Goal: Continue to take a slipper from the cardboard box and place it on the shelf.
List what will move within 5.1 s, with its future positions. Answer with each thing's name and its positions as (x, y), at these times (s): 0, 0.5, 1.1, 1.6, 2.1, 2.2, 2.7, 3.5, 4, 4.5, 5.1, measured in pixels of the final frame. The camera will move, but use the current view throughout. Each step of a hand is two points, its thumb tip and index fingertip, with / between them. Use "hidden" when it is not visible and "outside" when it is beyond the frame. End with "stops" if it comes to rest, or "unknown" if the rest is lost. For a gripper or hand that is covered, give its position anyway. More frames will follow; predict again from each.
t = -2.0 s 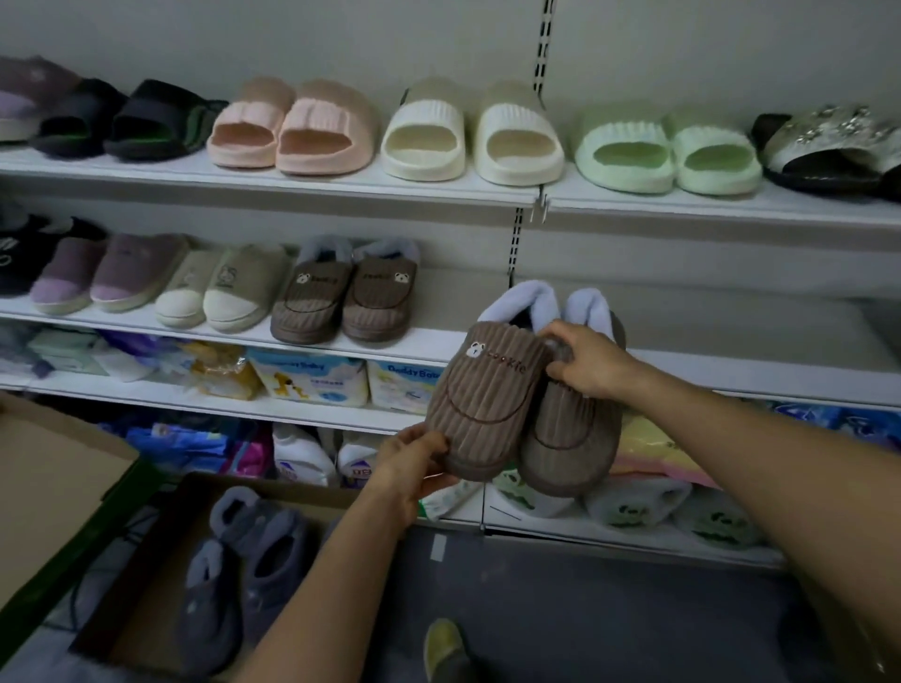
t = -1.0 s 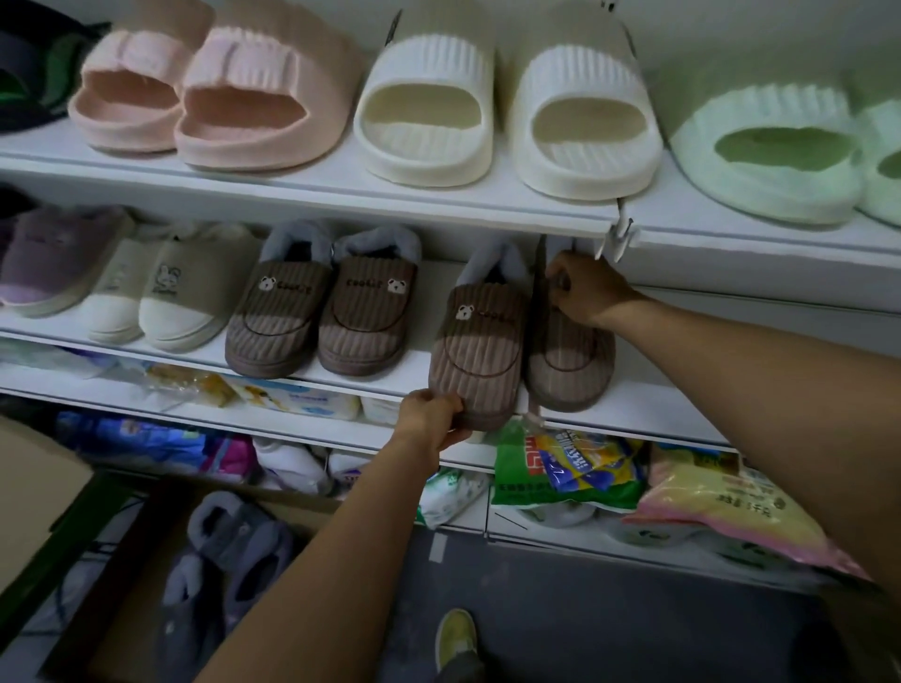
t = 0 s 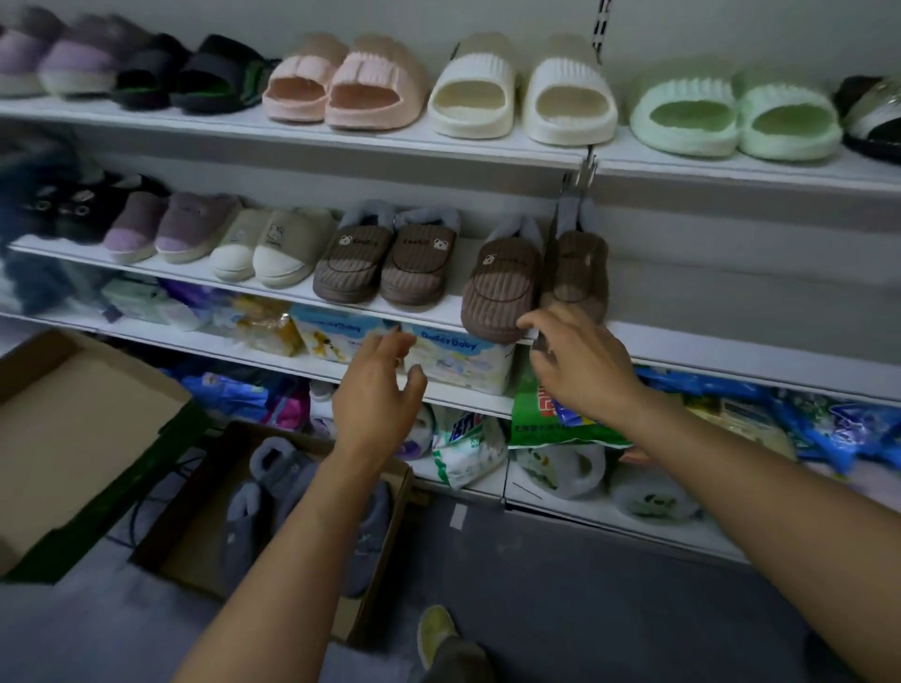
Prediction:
purple plush rabbit slipper: (306, 514) (306, 514) (306, 514) (306, 514) (307, 515) (308, 513) (303, 506) (274, 410) (352, 372) (626, 411) (700, 356)
purple plush rabbit slipper: (366, 542) (366, 542) (366, 542) (366, 542) (367, 533) (364, 532) (357, 522) (360, 454) (454, 424) (749, 481) (801, 419)
left hand: (417, 364)/(412, 334) (218, 474)/(209, 452) (172, 518)/(178, 512) (255, 561)/(255, 553) (289, 570)/(290, 562) (292, 569)/(292, 562) (277, 544)/(280, 538) (227, 454)/(239, 452) (268, 424)/(290, 400) (551, 468)/(566, 452) (665, 411)/(670, 402)
right hand: (536, 348)/(523, 319) (363, 433)/(353, 407) (281, 491)/(282, 487) (332, 521)/(334, 516) (343, 536)/(341, 499) (342, 532)/(335, 494) (327, 505)/(325, 504) (326, 427)/(323, 409) (419, 389)/(424, 346) (760, 437)/(724, 384) (825, 387)/(811, 357)

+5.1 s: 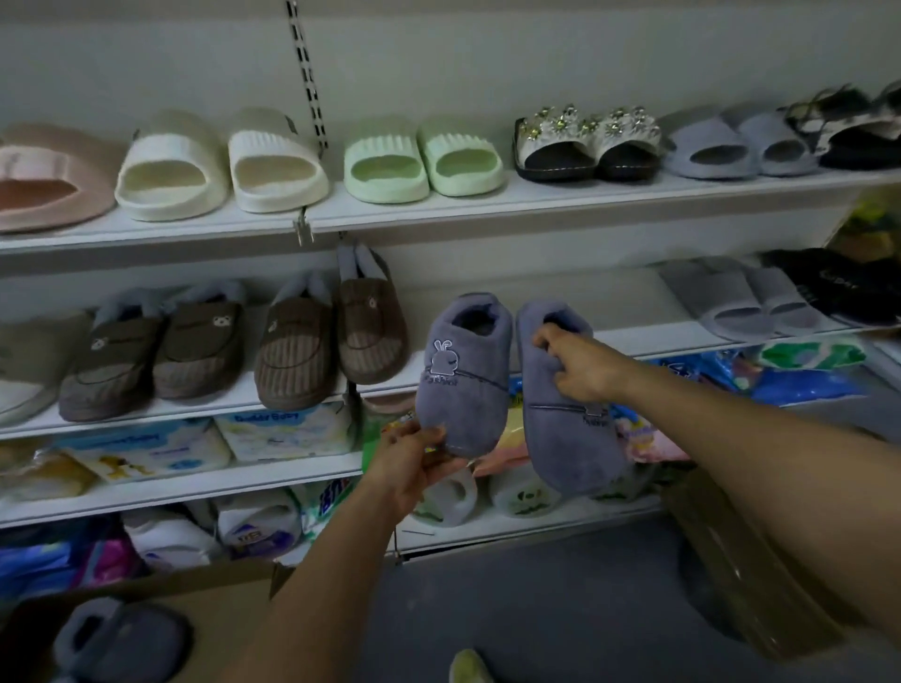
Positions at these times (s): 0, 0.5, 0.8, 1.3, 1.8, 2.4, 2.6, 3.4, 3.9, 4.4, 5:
purple plush rabbit slipper: (465, 375) (456, 340) stops
purple plush rabbit slipper: (569, 399) (529, 322) (517, 310) (514, 313) stops
gray ribbed bear slipper: (124, 641) (124, 641) (124, 641) (124, 641) (124, 641) (124, 641) (124, 641) (124, 641) (126, 640) outside (114, 680)
left hand: (445, 436)/(449, 426) (453, 383)/(448, 375) (453, 380)/(437, 368) (453, 361)/(434, 356) (433, 382)/(397, 361) outside outside outside outside outside outside
right hand: (558, 373)/(547, 349) (512, 306)/(500, 281) (499, 287)/(489, 269) (519, 300)/(498, 282) (506, 329)/(486, 299) (182, 486)/(166, 466) outside (25, 672)/(37, 671) (89, 670)/(74, 655) outside outside

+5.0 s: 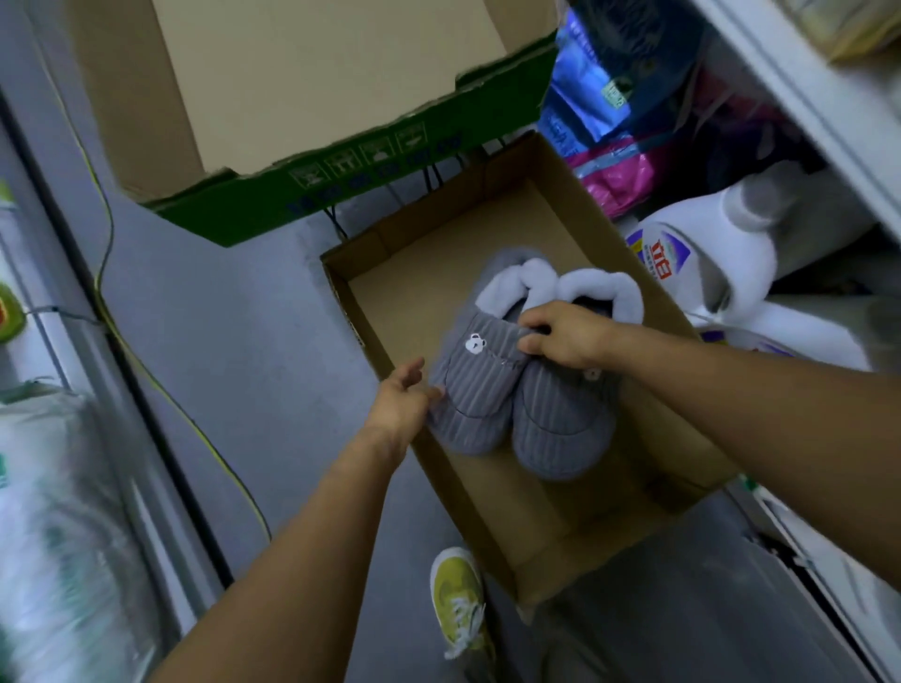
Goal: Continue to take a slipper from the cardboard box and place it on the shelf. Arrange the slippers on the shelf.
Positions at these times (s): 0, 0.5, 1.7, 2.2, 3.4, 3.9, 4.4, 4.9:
gray ribbed bear slipper: (487, 355) (658, 377) hidden hidden hidden hidden hidden hidden
gray ribbed bear slipper: (572, 377) (836, 491) hidden hidden hidden hidden hidden hidden
left hand: (444, 392)/(425, 358) (550, 485)/(529, 420) unknown
right hand: (518, 343)/(530, 348) (821, 363)/(818, 388) unknown

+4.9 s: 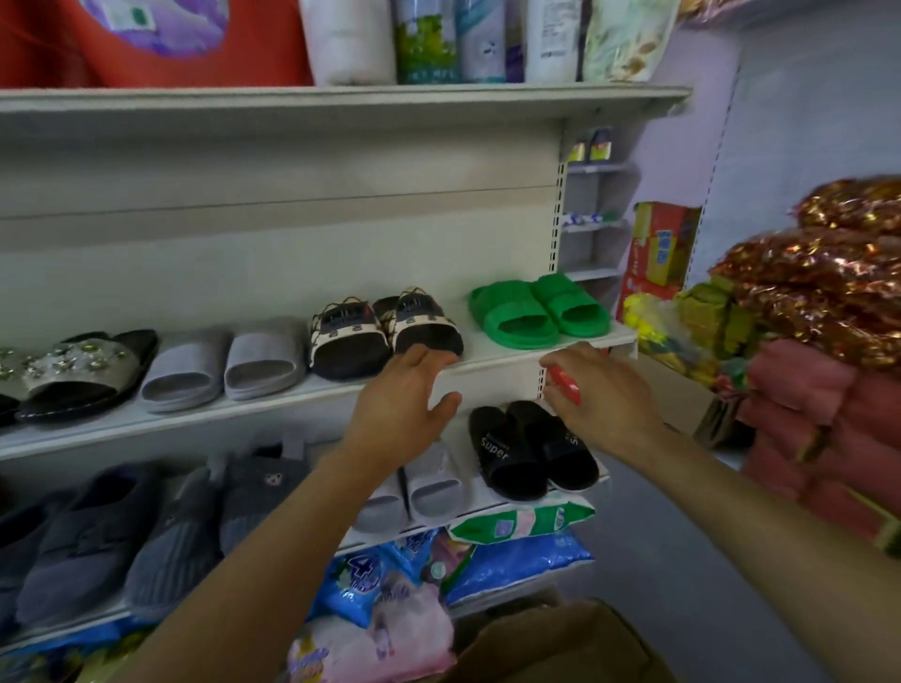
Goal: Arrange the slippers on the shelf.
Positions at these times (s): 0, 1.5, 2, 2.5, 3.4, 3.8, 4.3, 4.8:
black and beige patterned slide: (346, 339) (346, 339) (346, 340) (369, 331) stops
light gray slide: (184, 370) (184, 370) (184, 370) (184, 370) (184, 370) (182, 368) (200, 360) (200, 357)
left hand: (458, 391)/(454, 351) (514, 349)/(501, 329) (365, 380)/(356, 356) (379, 366)/(377, 345) (324, 407)/(319, 382) (177, 405)/(189, 381) (176, 397)/(188, 385) (176, 393)/(187, 380)
right hand: (547, 387)/(543, 362) (549, 324)/(543, 312) (429, 363)/(423, 342) (443, 351)/(442, 341) (402, 392)/(391, 373) (271, 386)/(267, 368) (250, 379)/(263, 375) (257, 380)/(267, 369)

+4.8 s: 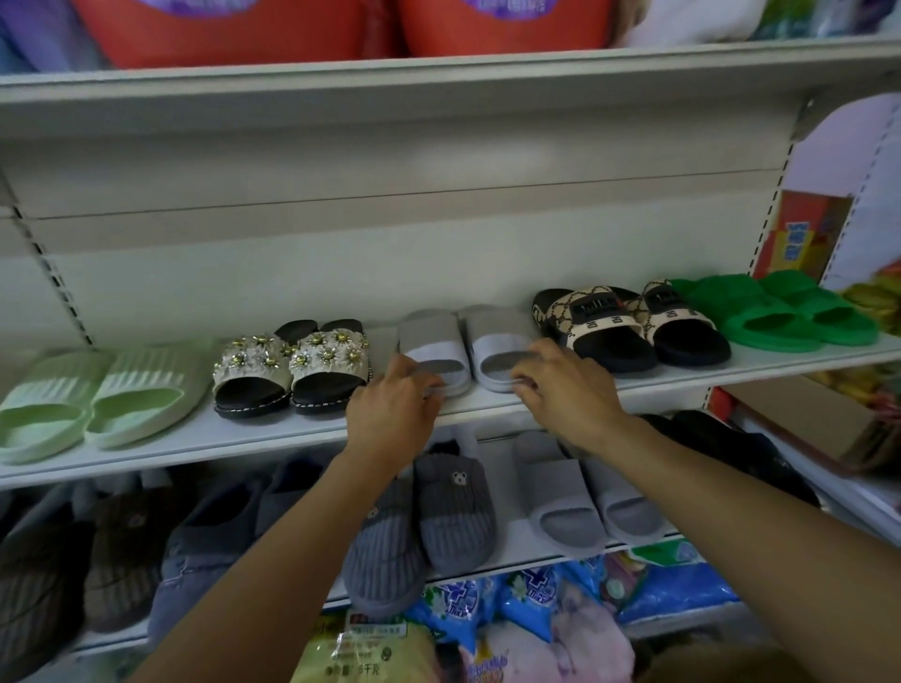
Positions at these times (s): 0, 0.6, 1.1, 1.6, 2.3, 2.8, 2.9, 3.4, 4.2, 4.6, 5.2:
beaded slide sandal: (253, 373) (253, 373) (257, 364) (268, 358) stops
mint green slide: (49, 406) (49, 406) (49, 406) (49, 406) (49, 406) (55, 395) (62, 393) (72, 390) (81, 389) stops
left hand: (438, 390)/(437, 375) (279, 417)/(276, 391) (252, 407)/(271, 380) (261, 402)/(277, 382) (109, 446)/(119, 421) (22, 444)/(38, 435) (22, 441)/(42, 432) (22, 438)/(48, 422) outside outside outside
right hand: (516, 380)/(514, 368) (377, 402)/(368, 380) (316, 395)/(311, 376) (321, 392)/(317, 375) (199, 412)/(201, 398) (96, 429)/(120, 421) (103, 425)/(123, 420) (111, 424)/(128, 419) outside outside outside

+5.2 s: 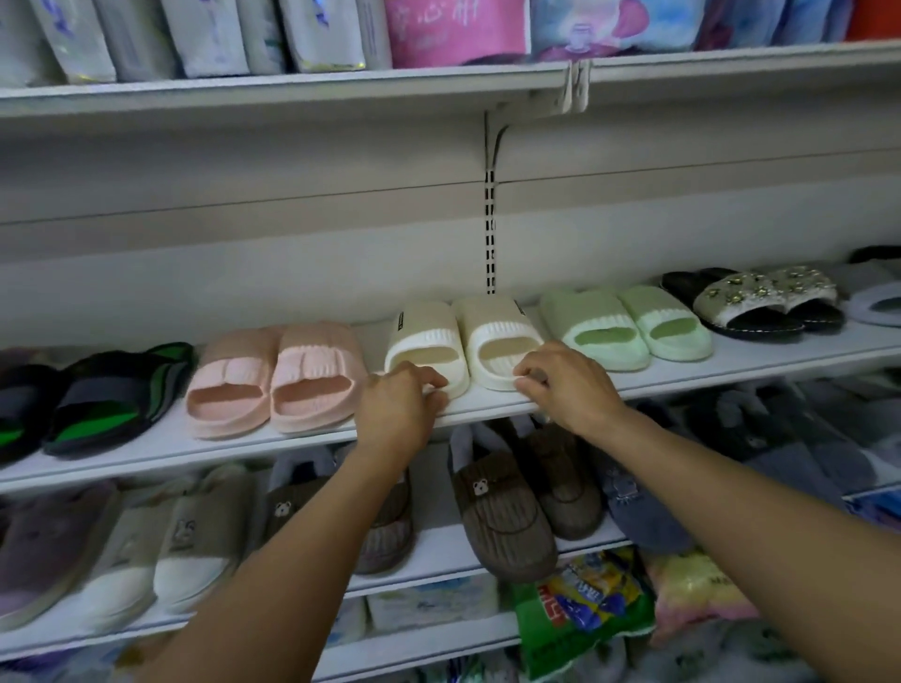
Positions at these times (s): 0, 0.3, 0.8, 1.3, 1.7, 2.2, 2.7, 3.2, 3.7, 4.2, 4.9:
black slide with green insole: (17, 411) (17, 411) (17, 411) (17, 411) (17, 411) (17, 411) (17, 411) outside outside outside outside
black slide with green insole: (117, 399) (117, 399) (117, 399) (117, 399) (117, 399) (117, 399) (117, 399) (91, 400) (74, 401) (57, 398) outside
left hand: (442, 387)/(442, 376) (442, 384)/(442, 375) (424, 414)/(418, 378) (222, 424)/(232, 394) (208, 422)/(219, 408) (212, 423)/(229, 405) (66, 469)/(70, 435) outside outside outside/(4, 427) outside
right hand: (519, 382)/(517, 375) (521, 381)/(516, 380) (501, 372)/(492, 359) (299, 421)/(290, 393) (296, 413)/(299, 408) (296, 410)/(297, 407) (152, 441)/(152, 424) (40, 445)/(61, 420) (44, 451)/(66, 434) (58, 439)/(75, 424) outside

